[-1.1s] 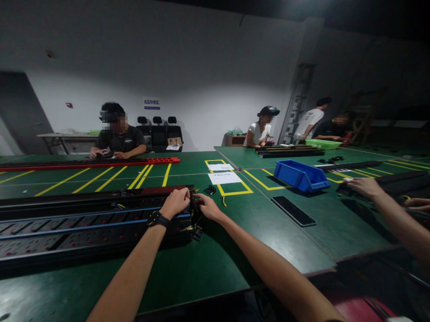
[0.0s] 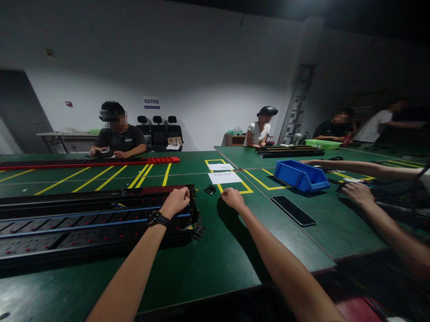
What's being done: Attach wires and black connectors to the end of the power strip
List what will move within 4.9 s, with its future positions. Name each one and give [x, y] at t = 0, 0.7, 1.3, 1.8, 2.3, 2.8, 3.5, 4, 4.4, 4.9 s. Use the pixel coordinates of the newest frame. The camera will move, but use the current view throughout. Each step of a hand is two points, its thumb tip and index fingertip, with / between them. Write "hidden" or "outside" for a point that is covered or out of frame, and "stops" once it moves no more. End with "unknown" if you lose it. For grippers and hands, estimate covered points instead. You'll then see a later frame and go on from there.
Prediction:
short yellow wire: [222, 198] [201, 191] [198, 193] stops
left hand: [187, 198]/[188, 199] [200, 192]/[200, 192] [199, 194]/[197, 197] [199, 195]/[196, 196] [199, 196]/[198, 195] [193, 190]/[193, 187] [186, 189]/[187, 187] stops
right hand: [224, 196]/[222, 196] [204, 193]/[201, 193] [202, 194]/[199, 195] [199, 196]/[197, 197] [199, 194]/[199, 195] [203, 194]/[203, 193] [198, 193]/[198, 192] stops

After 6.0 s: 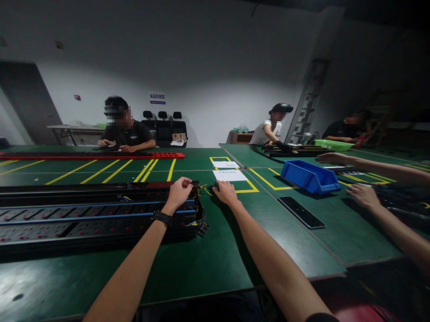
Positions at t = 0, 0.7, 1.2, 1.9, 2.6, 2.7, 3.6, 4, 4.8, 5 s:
black plastic connector: [214, 188] [213, 183] [212, 185] [211, 184] [208, 185] [208, 184] [206, 186] stops
left hand: [191, 185]/[192, 184] [192, 186]/[192, 184] [197, 187]/[199, 186] [204, 187]/[207, 185] [204, 187]/[205, 186] [204, 186]/[205, 185] [204, 187]/[203, 186] [197, 178]/[195, 181] [193, 195]/[194, 196] [192, 194]/[192, 196]
right hand: [214, 188]/[215, 181] [217, 185]/[215, 181] [215, 186]/[213, 183] [214, 186]/[212, 183] [209, 187]/[207, 184] [210, 187]/[207, 184] [207, 189]/[205, 186] [206, 194]/[204, 188] [204, 191]/[204, 190] [204, 191]/[204, 188]

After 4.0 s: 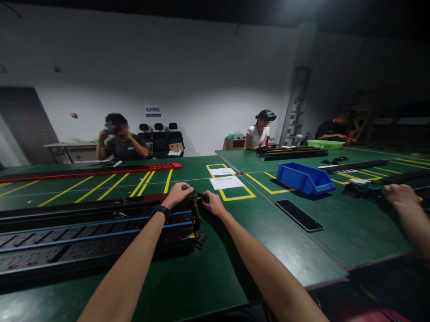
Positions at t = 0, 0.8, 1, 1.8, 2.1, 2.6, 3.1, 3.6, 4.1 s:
left hand: [193, 189]/[192, 192] [190, 206]/[191, 208] [189, 205]/[189, 207] stops

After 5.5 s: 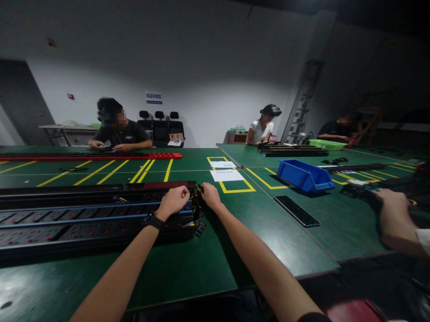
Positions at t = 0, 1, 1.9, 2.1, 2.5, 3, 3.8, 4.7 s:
black plastic connector: [200, 229] [200, 229] [200, 229] [200, 229] [200, 229] [200, 229] [200, 229] [218, 212]
left hand: [188, 195]/[188, 197] [188, 195]/[188, 197] [188, 195]/[188, 198] [188, 195]/[188, 198] [188, 195]/[188, 198] [188, 195]/[188, 198] [188, 195]/[188, 198] [196, 220]/[198, 222]
right hand: [202, 190]/[202, 190] [201, 190]/[202, 190] [201, 189]/[201, 191] [201, 190]/[201, 191] [200, 190]/[201, 191] [202, 191]/[201, 192] [201, 190]/[205, 185] [222, 209]/[221, 209]

